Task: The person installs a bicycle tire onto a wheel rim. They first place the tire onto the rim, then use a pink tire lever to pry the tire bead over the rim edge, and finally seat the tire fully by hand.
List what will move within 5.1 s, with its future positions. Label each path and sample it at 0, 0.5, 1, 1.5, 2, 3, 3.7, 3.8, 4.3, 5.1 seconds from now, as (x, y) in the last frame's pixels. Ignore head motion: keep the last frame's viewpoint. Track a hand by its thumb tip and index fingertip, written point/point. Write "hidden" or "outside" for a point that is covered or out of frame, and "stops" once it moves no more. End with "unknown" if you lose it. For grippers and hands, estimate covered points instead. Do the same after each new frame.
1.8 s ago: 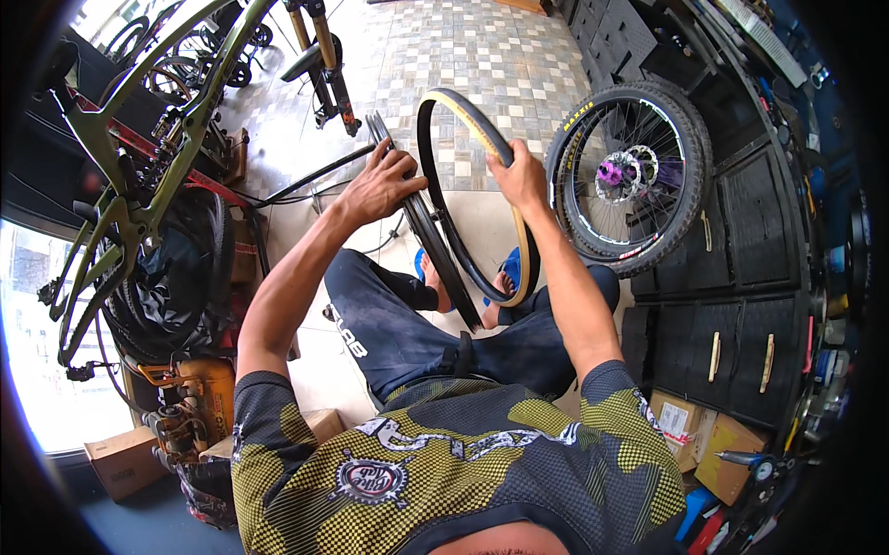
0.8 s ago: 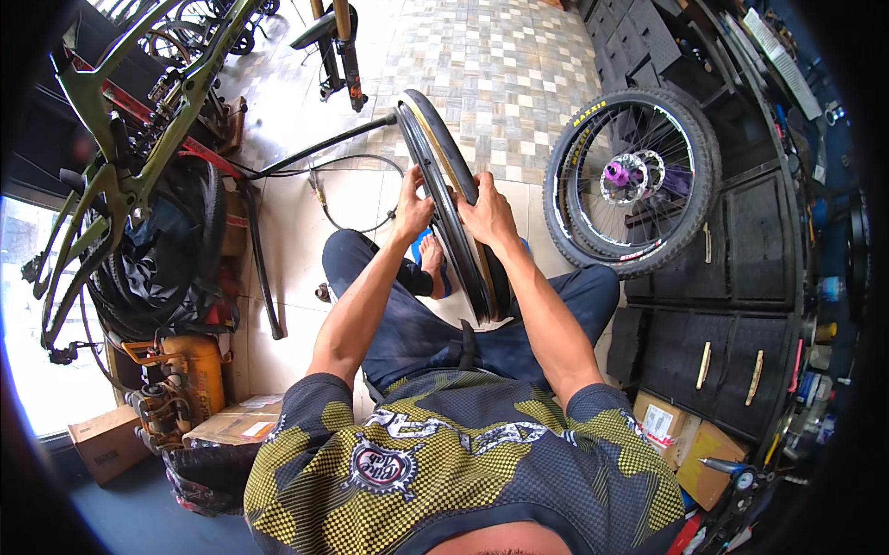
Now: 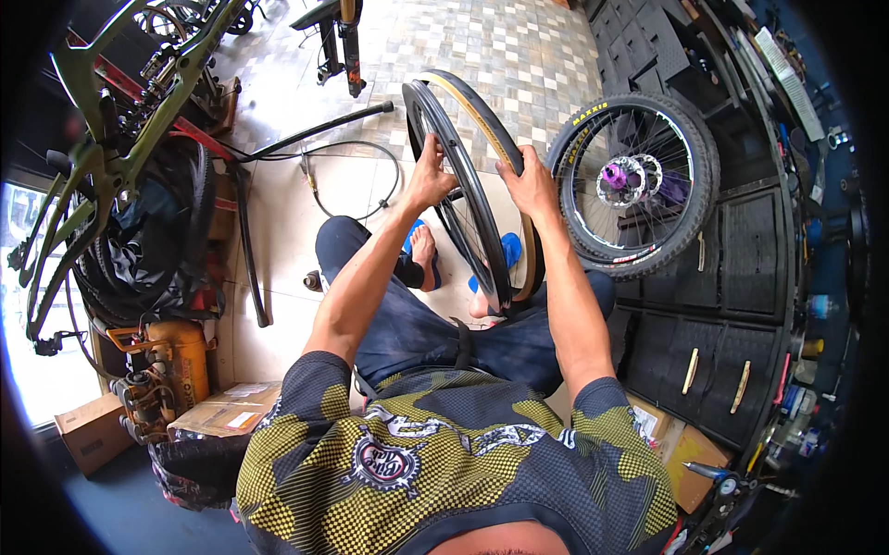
black spoked bicycle wheel rim: (456, 203) (453, 200) (448, 194) (450, 193) (446, 195) (443, 178) (441, 182) (443, 182) (443, 182) (454, 184)
black tire with tan sidewall: (490, 180) (480, 183) (474, 175) (474, 176) (468, 175) (454, 153) (449, 152) (449, 152) (447, 152) (461, 154)
left hand: (467, 175)/(449, 144) (463, 169)/(443, 141) (453, 156)/(433, 134) (456, 156)/(433, 136) (449, 165)/(425, 147) (461, 165)/(427, 145) (475, 181)/(454, 161) (477, 181)/(455, 160) (476, 183)/(456, 161) (471, 185)/(450, 165)
right hand: (499, 162)/(516, 154) (482, 173)/(502, 160) (470, 162)/(487, 153) (478, 165)/(489, 154) (486, 175)/(480, 163) (504, 133)/(490, 139) (504, 158)/(502, 158) (505, 160)/(504, 160) (503, 175)/(499, 160) (480, 160)/(483, 159)

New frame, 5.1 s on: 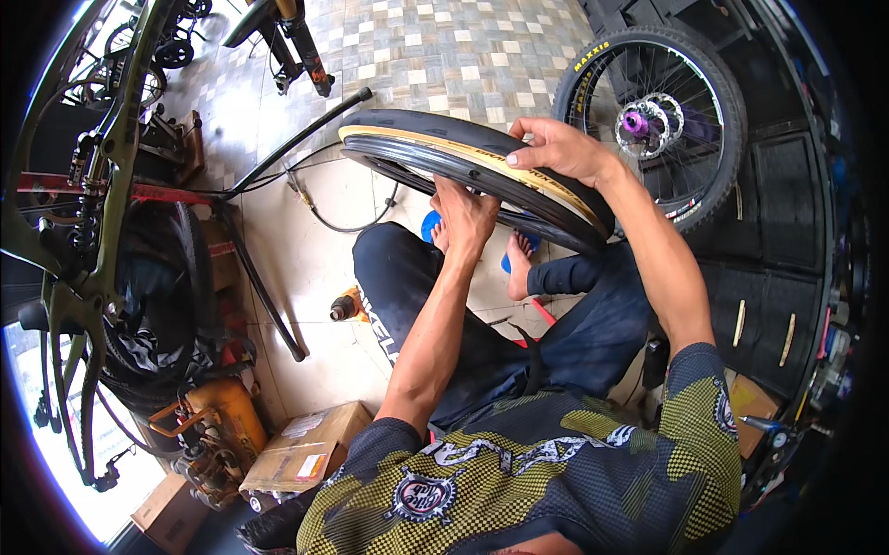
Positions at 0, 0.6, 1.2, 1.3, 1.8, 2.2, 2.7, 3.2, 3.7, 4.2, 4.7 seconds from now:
black tire with tan sidewall: (481, 153) (473, 150) (470, 153) (473, 155) (492, 157) (491, 152) (484, 159) (480, 157) (481, 154) (490, 148) (473, 136)
left hand: (495, 180)/(464, 161) (518, 188)/(486, 163) (516, 175)/(482, 149) (511, 173)/(479, 148) (514, 170)/(481, 152) (491, 151)/(459, 148) (490, 149)/(466, 143) (505, 163)/(471, 138) (502, 170)/(476, 144) (448, 130)/(468, 128) (401, 119)/(414, 119)
right hand: (508, 159)/(507, 151) (460, 170)/(474, 145) (452, 149)/(471, 140) (476, 162)/(485, 147) (552, 206)/(535, 145) (586, 233)/(576, 180) (566, 213)/(567, 176) (563, 191)/(561, 151) (559, 175)/(560, 142) (569, 172)/(572, 136) (561, 199)/(577, 159)

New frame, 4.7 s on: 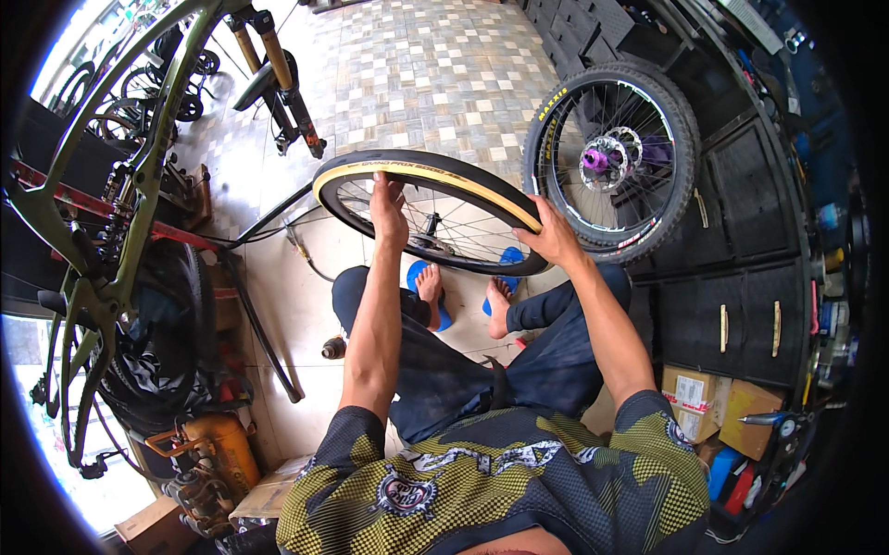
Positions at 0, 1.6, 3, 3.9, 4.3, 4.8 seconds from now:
black spoked bicycle wheel rim: (433, 219) (486, 162) (490, 149) (506, 153) (511, 109) (515, 75)
black tire with tan sidewall: (433, 186) (496, 112) (519, 54) (535, 53) (539, 41) (556, 6)
left hand: (374, 175)/(387, 175) (392, 76)/(410, 70) unknown
right hand: (514, 232)/(526, 195) (611, 164)/(625, 125) (683, 138)/(654, 139) (703, 116)/(669, 85) (691, 189)/(647, 155) (667, 207)/(629, 161)

